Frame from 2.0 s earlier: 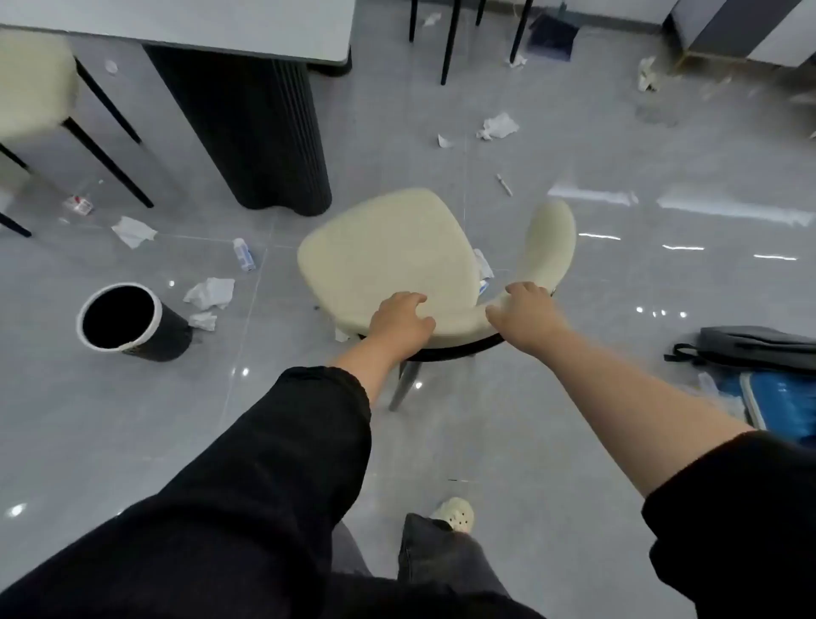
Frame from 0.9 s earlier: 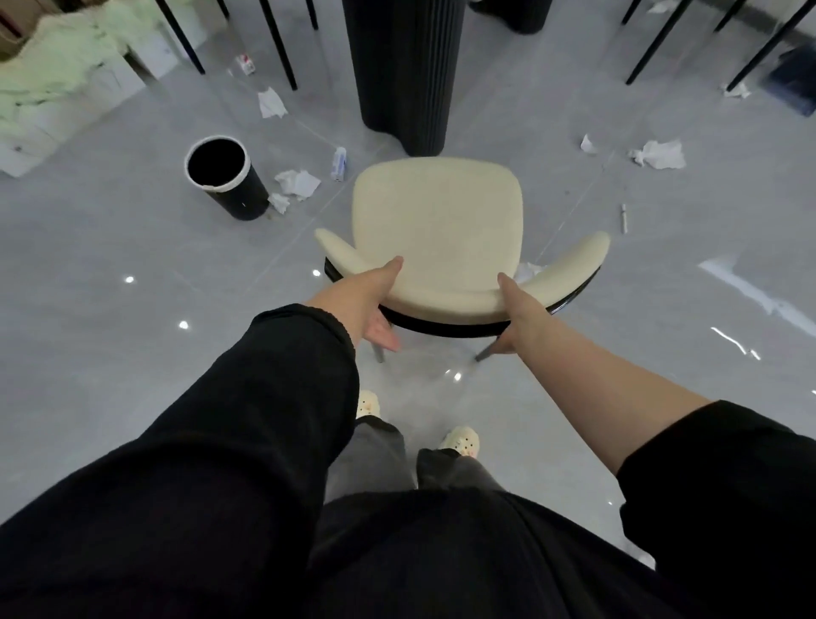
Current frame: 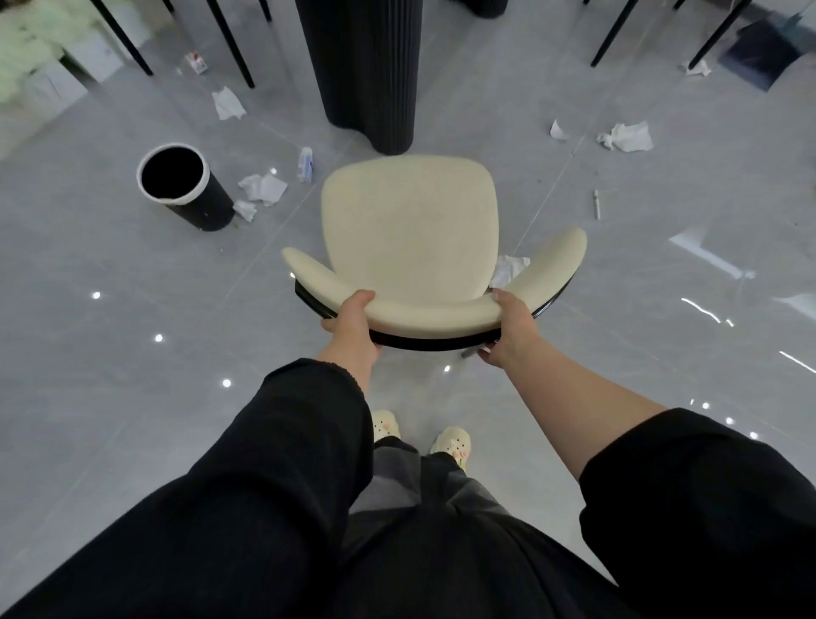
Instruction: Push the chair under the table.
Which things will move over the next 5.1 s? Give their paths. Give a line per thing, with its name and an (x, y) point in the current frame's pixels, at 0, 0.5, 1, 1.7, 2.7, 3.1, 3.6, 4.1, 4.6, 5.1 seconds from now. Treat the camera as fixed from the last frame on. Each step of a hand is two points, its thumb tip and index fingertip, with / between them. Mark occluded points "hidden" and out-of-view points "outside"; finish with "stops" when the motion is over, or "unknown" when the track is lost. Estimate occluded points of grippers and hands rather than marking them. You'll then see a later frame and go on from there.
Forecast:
cream chair with black legs: (416, 255) (453, 203) (664, 104) outside outside outside outside outside outside outside
left hand: (376, 292)/(341, 306) (423, 205)/(396, 230) (632, 69)/(615, 99) outside outside outside outside outside outside/(630, 7) outside/(605, 22)
right hand: (484, 287)/(501, 308) (523, 194)/(529, 222) (740, 85)/(718, 130) outside outside outside outside outside outside outside

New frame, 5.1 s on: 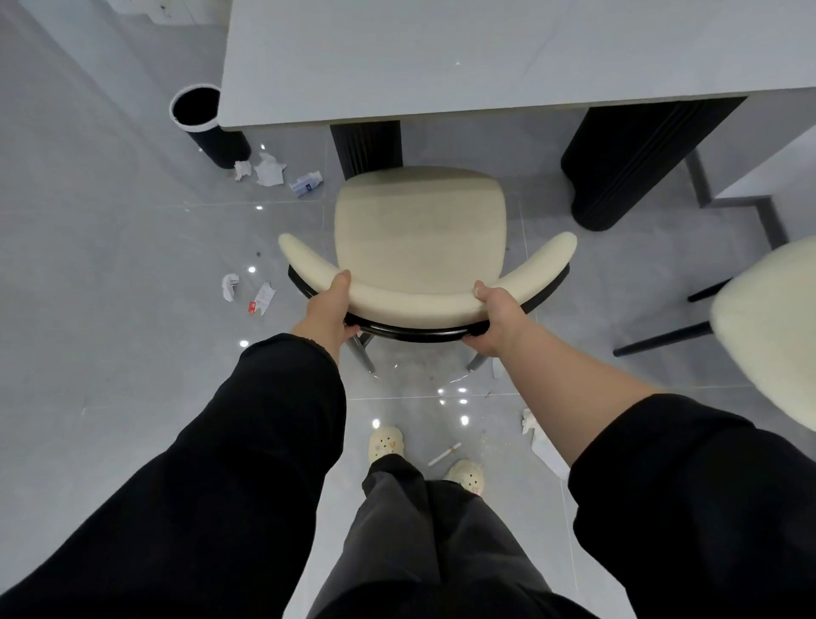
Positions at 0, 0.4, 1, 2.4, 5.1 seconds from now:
cream chair with black legs: (775, 329) (775, 329) (775, 329) (775, 329) outside
left hand: (352, 272)/(342, 292) (368, 272)/(357, 299) (633, 358)/(614, 365) outside outside
right hand: (464, 285)/(468, 300) (467, 285)/(480, 301) (736, 420)/(725, 425) outside outside

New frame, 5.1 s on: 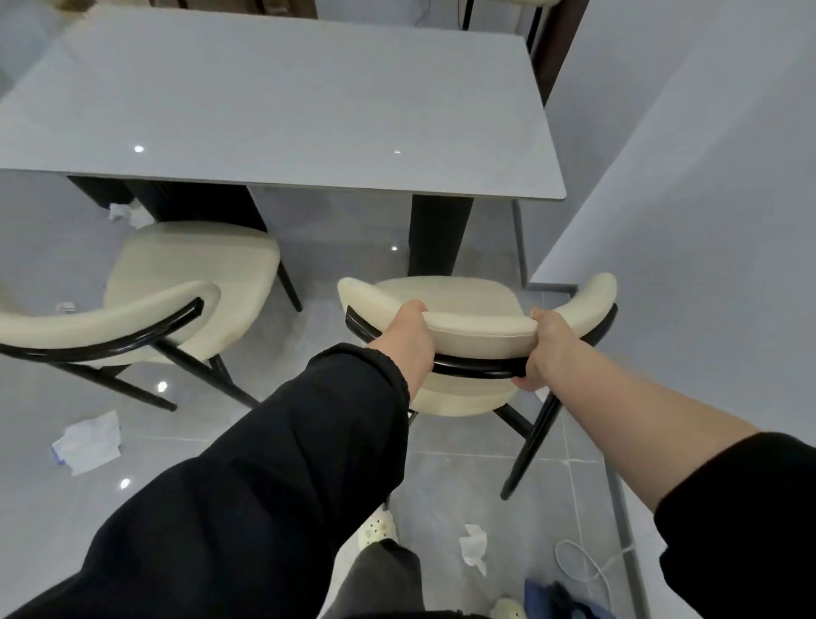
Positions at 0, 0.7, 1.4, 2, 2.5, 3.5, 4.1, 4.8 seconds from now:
cream chair with black legs: (459, 338) (381, 291) (361, 304) (353, 314) (397, 274) (397, 274) hidden hidden
left hand: (426, 343)/(410, 319) (345, 288)/(342, 303) (312, 324)/(306, 337) (293, 349)/(295, 348) (200, 493)/(180, 440) outside outside outside
right hand: (518, 307)/(534, 338) (424, 288)/(434, 317) (405, 324)/(405, 350) (390, 343)/(403, 362) (273, 464)/(290, 429) outside outside outside

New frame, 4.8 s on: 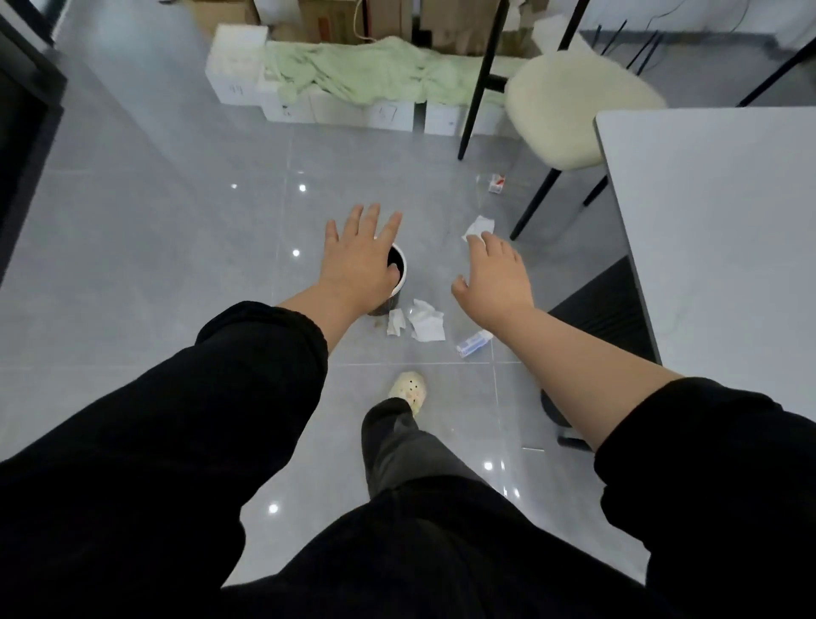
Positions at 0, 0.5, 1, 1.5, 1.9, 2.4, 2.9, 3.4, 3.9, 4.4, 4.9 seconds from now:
cream chair with black legs: (567, 105) (567, 105) (567, 105) (567, 105) (567, 105) (567, 103) (568, 106) (577, 109) (621, 122) (675, 168) (674, 209)
left hand: (390, 261)/(391, 208) (455, 61)/(464, 23) outside outside outside outside outside outside outside outside outside
right hand: (462, 275)/(473, 239) (515, 83)/(530, 61) outside outside outside outside outside outside outside outside outside/(718, 16)

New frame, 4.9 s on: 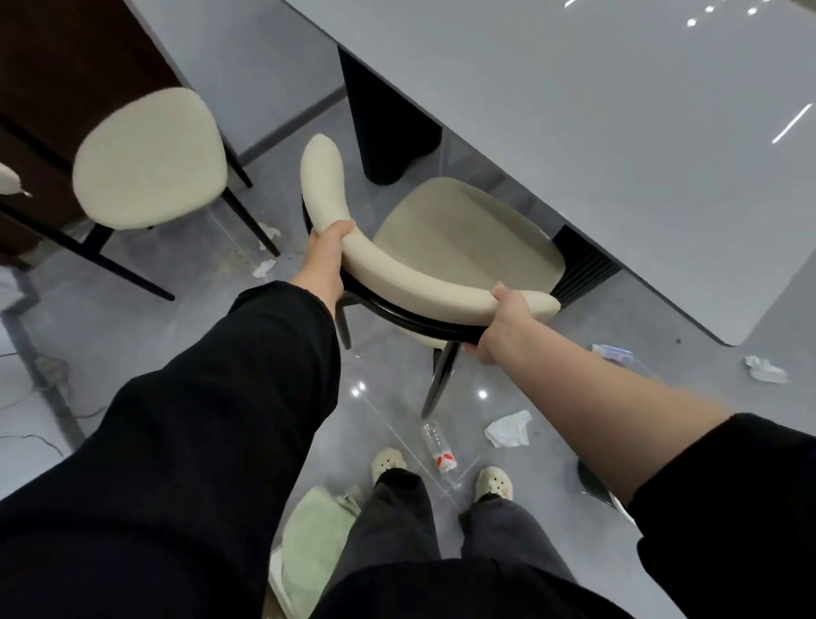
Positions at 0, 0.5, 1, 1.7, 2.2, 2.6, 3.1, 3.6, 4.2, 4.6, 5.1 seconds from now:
cream chair with black legs: (446, 265) (445, 268) (445, 288) (455, 292) stops
left hand: (358, 221)/(345, 226) (372, 256)/(325, 255) (357, 307)/(320, 281) (371, 301)/(342, 293) (240, 333)/(250, 334) (64, 345)/(81, 345) outside outside outside outside outside
right hand: (483, 282)/(492, 308) (462, 315)/(466, 330) (454, 349)/(458, 364) (467, 346)/(452, 379) (338, 317)/(333, 347) (149, 269)/(168, 283) outside/(3, 187) outside outside (5, 106)/(39, 116) outside

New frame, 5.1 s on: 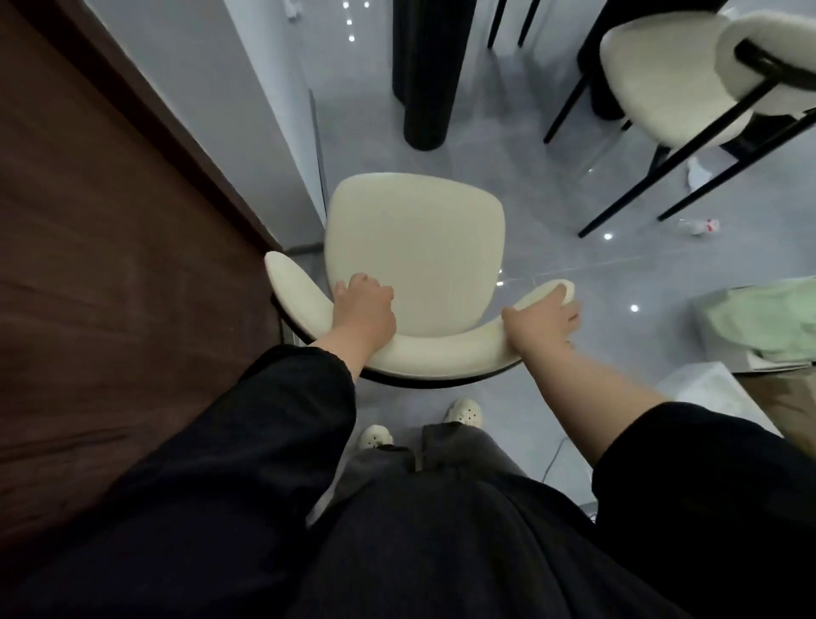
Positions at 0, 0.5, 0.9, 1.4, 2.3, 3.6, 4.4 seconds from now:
cream chair with black legs: (416, 281) (416, 277) (414, 277) (422, 251) (481, 134) (549, 96) (548, 111)
left hand: (380, 305)/(386, 296) (347, 309)/(292, 323) (342, 310)/(306, 323) (359, 260)/(326, 270) (460, 44)/(426, 79) (588, 10)/(541, 49) (593, 61)/(541, 96)
right hand: (508, 309)/(557, 291) (478, 323)/(503, 347) (482, 326)/(504, 345) (509, 254)/(527, 282) (599, 46)/(599, 74) outside/(661, 54) (683, 55)/(663, 95)

